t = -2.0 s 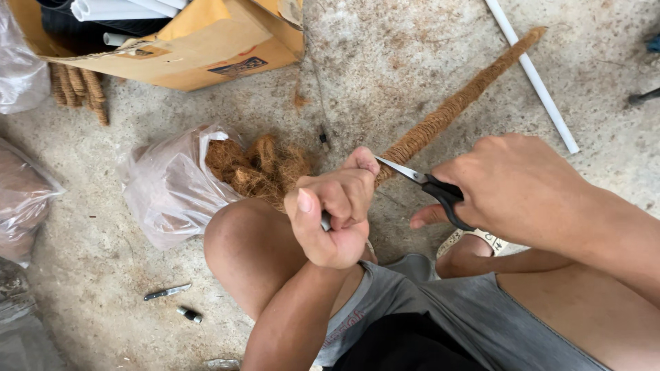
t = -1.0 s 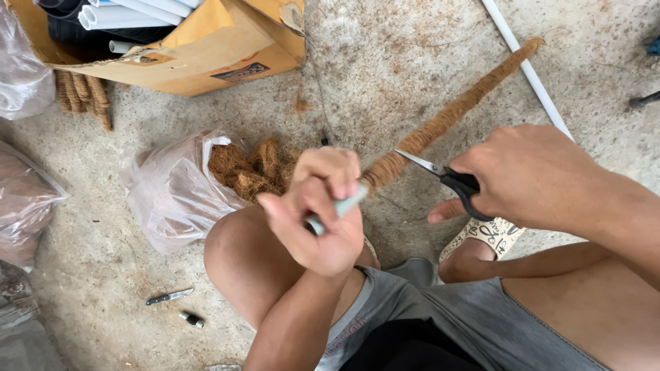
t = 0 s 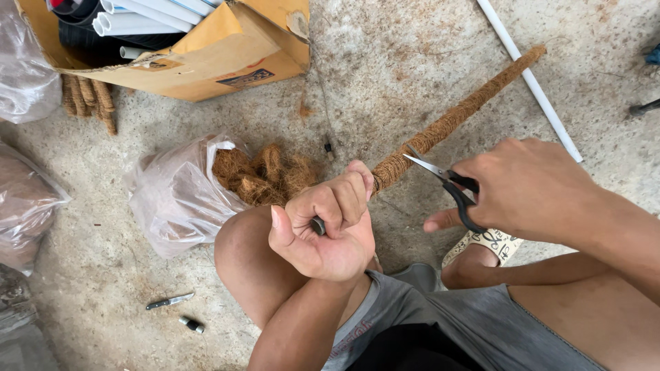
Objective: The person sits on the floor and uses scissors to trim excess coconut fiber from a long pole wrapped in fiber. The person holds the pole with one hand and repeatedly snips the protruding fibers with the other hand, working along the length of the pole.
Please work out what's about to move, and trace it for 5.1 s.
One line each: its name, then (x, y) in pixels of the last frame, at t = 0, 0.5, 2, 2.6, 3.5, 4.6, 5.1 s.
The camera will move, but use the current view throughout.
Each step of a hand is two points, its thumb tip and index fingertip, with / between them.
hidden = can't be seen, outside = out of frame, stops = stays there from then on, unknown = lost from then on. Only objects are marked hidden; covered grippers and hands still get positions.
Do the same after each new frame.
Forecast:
coconut fiber wrapped pole: (427, 139) (429, 137) (433, 145) (434, 145) (430, 146) (439, 158) (440, 160)
black-handled scissors: (449, 179) (443, 186) (459, 183) (468, 175) (477, 179) (464, 186) (465, 186)
left hand: (272, 212)/(329, 234) (271, 216)/(330, 237) (267, 209)/(336, 249) (259, 213)/(335, 247) (263, 216)/(331, 234) (266, 225)/(339, 258) (288, 227)/(347, 261)
right hand: (446, 226)/(505, 216) (437, 241)/(502, 222) (458, 238)/(522, 209) (461, 218)/(531, 201) (480, 232)/(545, 207) (461, 229)/(522, 215) (470, 231)/(531, 206)

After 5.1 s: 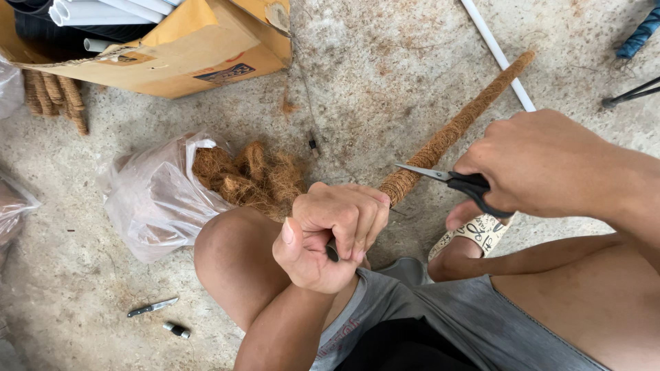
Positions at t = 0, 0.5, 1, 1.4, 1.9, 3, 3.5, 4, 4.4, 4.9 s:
coconut fiber wrapped pole: (431, 153) (441, 161) (435, 150) (437, 158) (441, 161) (448, 170) (411, 140) (441, 113) (407, 50) (369, 8)
black-handled scissors: (454, 180) (464, 184) (449, 184) (463, 187) (469, 190) (485, 193) (434, 139) (404, 132) (433, 84) (406, 96)
left hand: (278, 223)/(339, 257) (318, 263)/(348, 270) (238, 208)/(326, 246) (256, 220)/(334, 257) (274, 233)/(338, 262) (336, 305)/(354, 286) (222, 204)/(301, 218) (339, 159)/(344, 138) (356, 156)/(359, 164) (355, 140)/(378, 140)
right hand: (460, 225)/(519, 198) (483, 222)/(528, 189) (454, 223)/(504, 204) (477, 242)/(536, 209) (482, 243)/(541, 205) (505, 248)/(550, 208) (418, 176)/(428, 130) (426, 140)/(420, 137) (428, 110)/(437, 74) (410, 123)/(427, 85)

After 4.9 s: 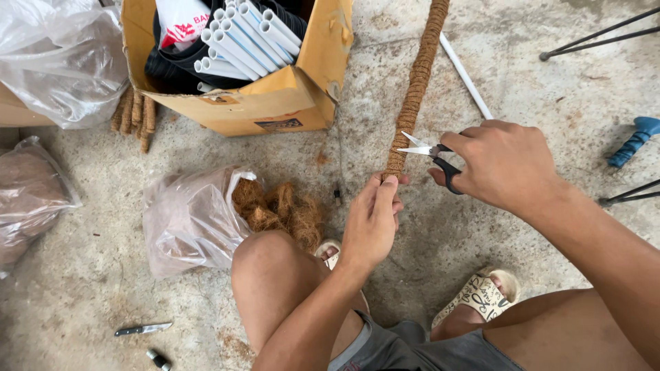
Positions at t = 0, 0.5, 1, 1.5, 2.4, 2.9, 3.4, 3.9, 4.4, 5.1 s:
coconut fiber wrapped pole: (417, 88) (429, 72) (432, 62) (426, 69) (427, 121) (429, 123) (435, 139) stops
black-handled scissors: (434, 154) (438, 152) (438, 146) (444, 142) (434, 166) (436, 163) (442, 168) (451, 172) (442, 170) (451, 169)
left hand: (389, 180)/(406, 184) (392, 174)/(397, 185) (390, 175)/(412, 191) (389, 178)/(400, 190) (389, 190)/(375, 193) (393, 194)/(380, 190) (393, 200)/(381, 180) (390, 202)/(385, 179) stops
right hand: (435, 175)/(452, 148) (433, 177)/(462, 155) (429, 175)/(467, 149) (435, 170)/(473, 140) (424, 198)/(460, 181) (430, 194)/(466, 172) (431, 201)/(472, 187) (444, 205)/(484, 194) (430, 210)/(477, 193) (445, 204)/(488, 191)

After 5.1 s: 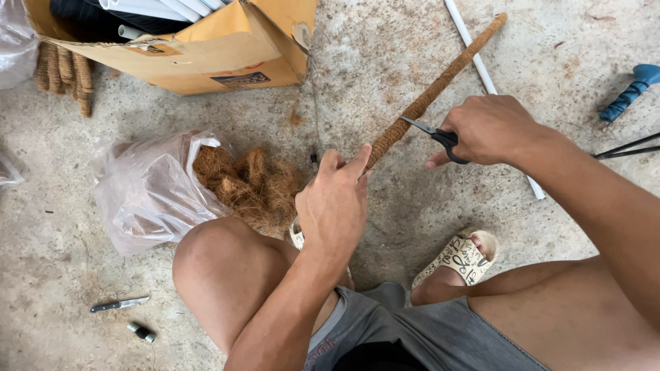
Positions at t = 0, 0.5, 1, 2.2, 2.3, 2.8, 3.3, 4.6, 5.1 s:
coconut fiber wrapped pole: (425, 100) (427, 104) (424, 97) (457, 4) outside outside outside outside outside
black-handled scissors: (436, 134) (436, 144) (428, 140) (460, 43) (467, 37) (433, 81) (425, 91) (428, 73) (423, 68)
left hand: (367, 178)/(367, 148) (369, 180)/(368, 153) (368, 182)/(356, 160) (415, 186)/(387, 161) (429, 195)/(394, 163) (392, 144)/(418, 143) (387, 157)/(410, 164) (385, 170)/(409, 178) (385, 178)/(414, 175)
right hand: (428, 173)/(474, 158) (427, 181)/(472, 167) (422, 178)/(464, 163) (424, 60)/(431, 70) (427, 55)/(433, 61) (398, 112)/(410, 115) (390, 128)/(401, 125) (392, 109)/(396, 111) (384, 104)/(375, 90)

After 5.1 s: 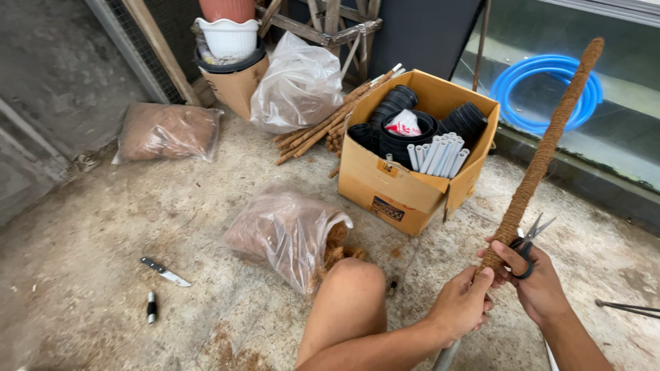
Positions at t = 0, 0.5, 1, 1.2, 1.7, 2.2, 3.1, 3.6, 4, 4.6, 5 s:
coconut fiber wrapped pole: (530, 182) (541, 176) (611, 199) (629, 205) (646, 200) (637, 219) (628, 219) (627, 218) (621, 218) (618, 217) (611, 213)
black-handled scissors: (525, 243) (554, 235) (638, 227) (655, 237) (642, 252) (643, 257) (634, 253) (630, 253) (625, 252) (620, 251) (614, 248)
left hand: (488, 269)/(498, 285) (497, 271)/(504, 289) (571, 277)/(570, 296) (606, 271)/(595, 289) (597, 280)/(570, 295) (593, 290)/(564, 304) (587, 286)/(560, 303) (586, 287)/(558, 303) (581, 286)/(554, 303) (579, 288)/(552, 303) (575, 288)/(550, 302)
right hand: (500, 243)/(490, 242) (525, 238)/(521, 235) (596, 219)/(590, 227) (620, 224)/(605, 228) (605, 243)/(598, 244) (605, 249)/(601, 263) (598, 250)/(602, 270) (594, 249)/(598, 268) (589, 248)/(594, 264) (583, 249)/(582, 260) (577, 247)/(577, 257)

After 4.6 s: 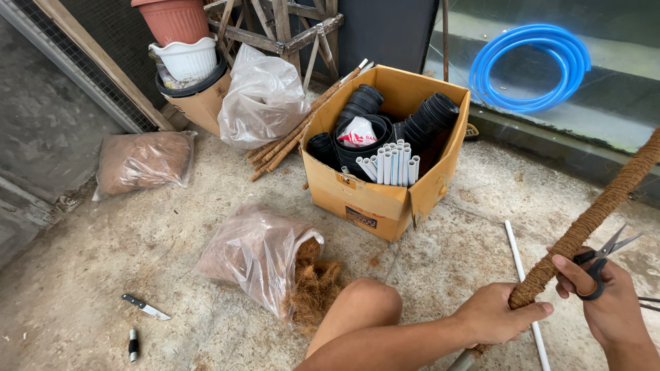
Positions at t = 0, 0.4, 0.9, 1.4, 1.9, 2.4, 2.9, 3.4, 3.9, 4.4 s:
coconut fiber wrapped pole: (590, 222) (582, 219) (580, 215) (574, 215) (570, 218) (563, 263) (518, 302) (488, 315) (492, 317) (498, 292)
black-handled scissors: (598, 258) (592, 255) (587, 255) (583, 254) (579, 256) (590, 283) (540, 340) (493, 329) (509, 331) (487, 342)
left hand: (551, 310)/(526, 325) (547, 309)/(523, 324) (546, 310)/(523, 326) (544, 309)/(522, 325) (539, 310)/(518, 324) (516, 302)/(523, 326) (483, 319)/(497, 347) (470, 318)/(479, 344) (495, 345)/(525, 325) (488, 326)/(460, 344)
right hand: (558, 258)/(560, 269) (552, 256)/(555, 266) (548, 257)/(550, 266) (545, 256)/(547, 264) (541, 258)/(542, 264) (551, 278)/(551, 282) (519, 337)/(528, 334) (490, 334)/(483, 310) (494, 326)/(489, 309) (468, 351)/(501, 366)

